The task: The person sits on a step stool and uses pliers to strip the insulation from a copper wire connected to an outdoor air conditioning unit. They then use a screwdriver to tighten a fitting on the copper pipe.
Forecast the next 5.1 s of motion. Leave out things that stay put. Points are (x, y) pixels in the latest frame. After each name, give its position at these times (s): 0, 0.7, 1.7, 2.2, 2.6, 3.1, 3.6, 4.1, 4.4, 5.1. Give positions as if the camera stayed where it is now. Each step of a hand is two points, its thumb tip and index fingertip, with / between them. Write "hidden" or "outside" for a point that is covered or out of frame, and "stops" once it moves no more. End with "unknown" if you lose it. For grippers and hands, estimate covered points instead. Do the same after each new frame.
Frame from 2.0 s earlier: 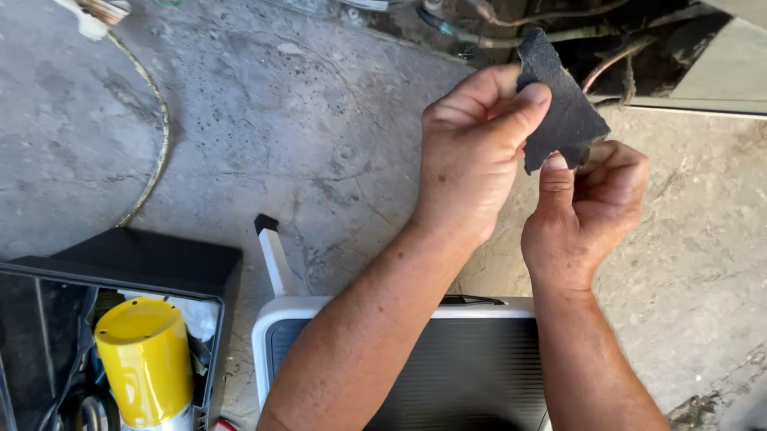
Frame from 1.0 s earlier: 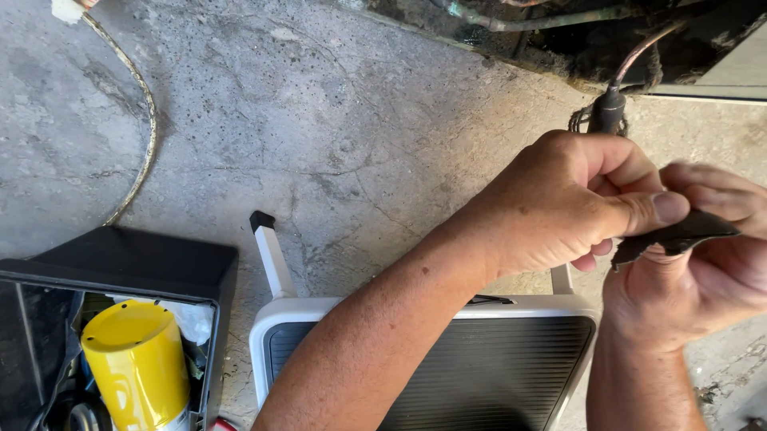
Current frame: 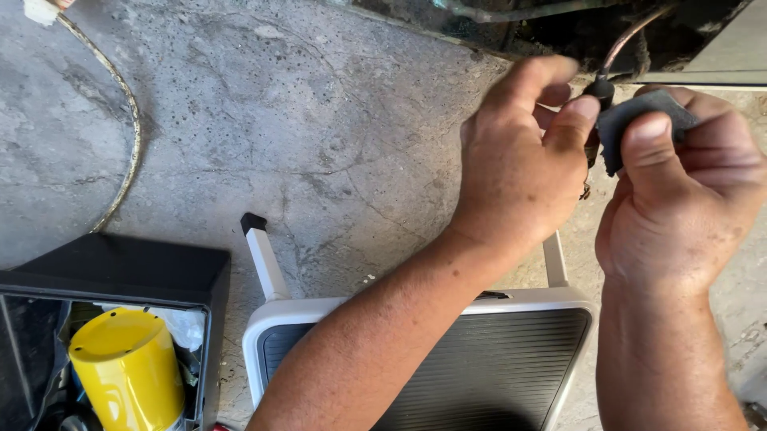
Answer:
dark gray sandpaper piece: (641, 120) (612, 70) (633, 85) (630, 89) (627, 83) (631, 84) (610, 94) (627, 63) (646, 82) (619, 103)
left hand: (584, 105)/(582, 80) (584, 140)/(600, 125) (588, 142)/(602, 96) (588, 142)/(595, 87) (587, 140)/(600, 96) (585, 139)/(593, 99) (574, 147)/(596, 110) (582, 138)/(595, 90) (588, 141)/(605, 103) (584, 143)/(594, 91)
right hand: (647, 111)/(656, 112) (635, 38)/(602, 68) (650, 64)/(648, 95) (677, 71)/(655, 89) (663, 61)/(644, 87) (654, 56)/(637, 77) (627, 56)/(623, 79) (638, 37)/(630, 66) (696, 52)/(650, 72) (654, 70)/(645, 85)

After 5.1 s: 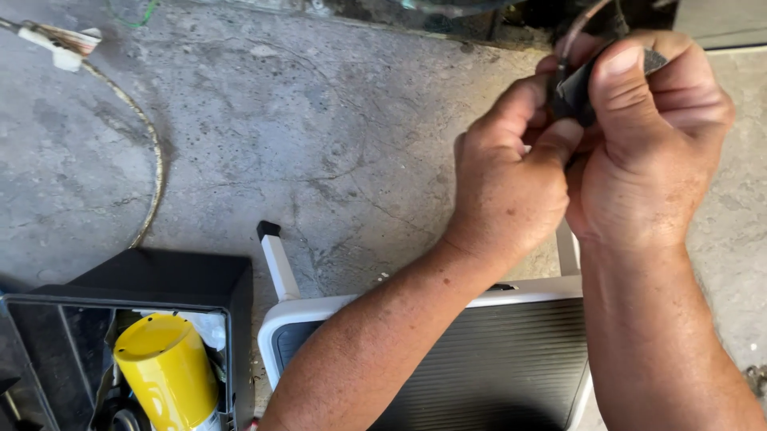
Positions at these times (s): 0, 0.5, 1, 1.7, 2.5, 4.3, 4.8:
dark gray sandpaper piece: (585, 86) (569, 86) (570, 71) (599, 69) (594, 102) hidden hidden
left hand: (566, 128)/(572, 74) (558, 134)/(577, 95) (560, 128)/(575, 97) (565, 135)/(567, 66) (563, 138)/(576, 100) (547, 148)/(554, 150) (548, 152)/(548, 160)
right hand: (612, 49)/(612, 65) (586, 49)/(601, 69) (583, 32)/(592, 67) (618, 42)/(613, 68) (629, 59)/(625, 78) unknown

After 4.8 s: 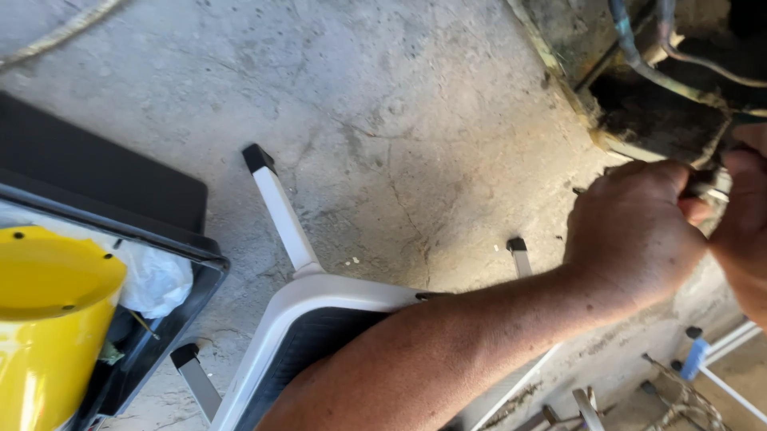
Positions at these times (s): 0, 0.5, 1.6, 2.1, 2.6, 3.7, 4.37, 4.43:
dark gray sandpaper piece: hidden hidden hidden hidden hidden hidden (618, 305) (637, 323)
left hand: (688, 214)/(685, 221) (678, 226)/(678, 226) (700, 216)/(681, 230) (690, 208)/(687, 231) (683, 214)/(674, 221) (707, 208)/(695, 217) (712, 288)/(681, 276) (752, 362)/(665, 357)

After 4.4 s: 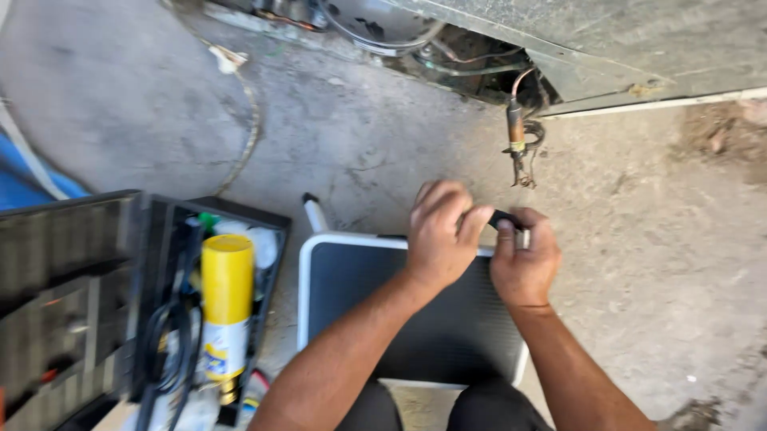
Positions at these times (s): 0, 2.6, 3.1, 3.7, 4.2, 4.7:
dark gray sandpaper piece: (505, 220) outside (477, 325) (555, 208) (558, 156) (564, 161)
right hand: (509, 220)/(517, 212) outside (470, 343)/(481, 319) (535, 206)/(553, 195) (538, 161)/(545, 164) (541, 161)/(552, 167)

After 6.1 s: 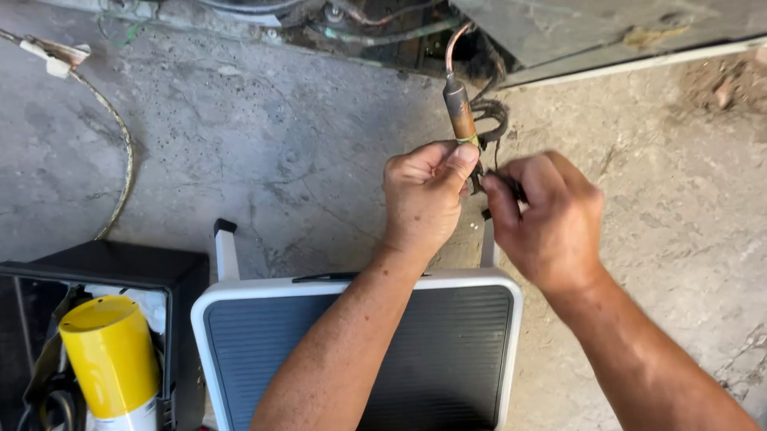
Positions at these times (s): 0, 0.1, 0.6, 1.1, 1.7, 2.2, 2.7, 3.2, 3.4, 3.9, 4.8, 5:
dark gray sandpaper piece: (511, 188) (519, 193) (510, 185) (533, 180) (517, 170) (500, 161) (512, 181) (489, 184) (517, 150) (450, 91) (436, 84) (433, 110)
left hand: (478, 145)/(476, 170) (478, 145)/(468, 180) (473, 146)/(475, 164) (471, 144)/(470, 168) (470, 144)/(466, 172) (469, 145)/(469, 168) (472, 144)/(475, 161) (473, 142)/(479, 156) (479, 136)/(467, 154) (476, 139)/(478, 139) (456, 150)/(451, 167) (460, 150)/(453, 169)
right hand: (492, 171)/(511, 179) (499, 179)/(512, 186) (494, 170)/(508, 174) (522, 172)/(525, 178) (503, 168)/(508, 172) (499, 158)/(506, 162) (506, 174)/(516, 177) (486, 178)/(496, 179) (528, 141)/(541, 143) (485, 81)/(504, 75) (484, 72)/(501, 91) (481, 83)/(504, 107)

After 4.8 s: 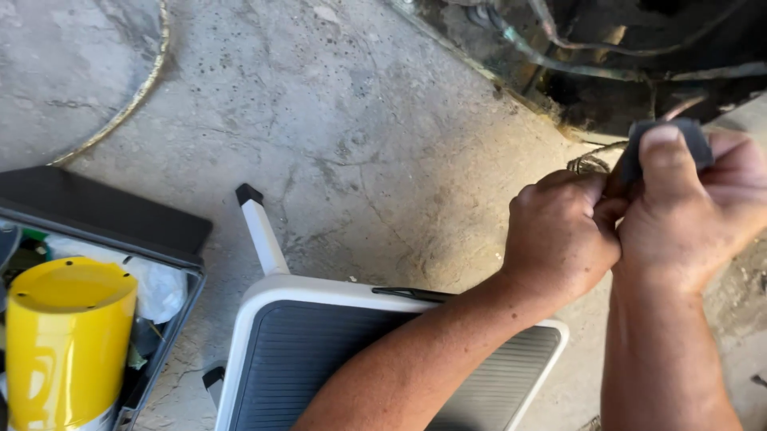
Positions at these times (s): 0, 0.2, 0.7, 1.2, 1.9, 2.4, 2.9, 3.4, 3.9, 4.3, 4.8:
dark gray sandpaper piece: (665, 144) (649, 167) (669, 141) (682, 144) (639, 125) (670, 138) (638, 125) (652, 143) (650, 140) (659, 162) (658, 140)
left hand: (609, 204)/(596, 219) (613, 205)/(594, 221) (606, 207)/(593, 215) (612, 206)/(594, 214) (611, 198)/(603, 164) (607, 198)/(599, 189) (603, 198)/(592, 198) (598, 196)/(592, 179) (593, 208)/(587, 200) (588, 208)/(585, 217) (592, 206)/(587, 211)
right hand: (654, 137)/(676, 163) (647, 147)/(676, 180) (663, 132)/(672, 159) (683, 142)/(686, 186) (683, 123)/(650, 124) (695, 138)/(661, 128) (671, 136)/(648, 123) (675, 144)/(652, 144) (677, 143)/(656, 133) (686, 157)/(651, 149) (674, 149)/(661, 136)

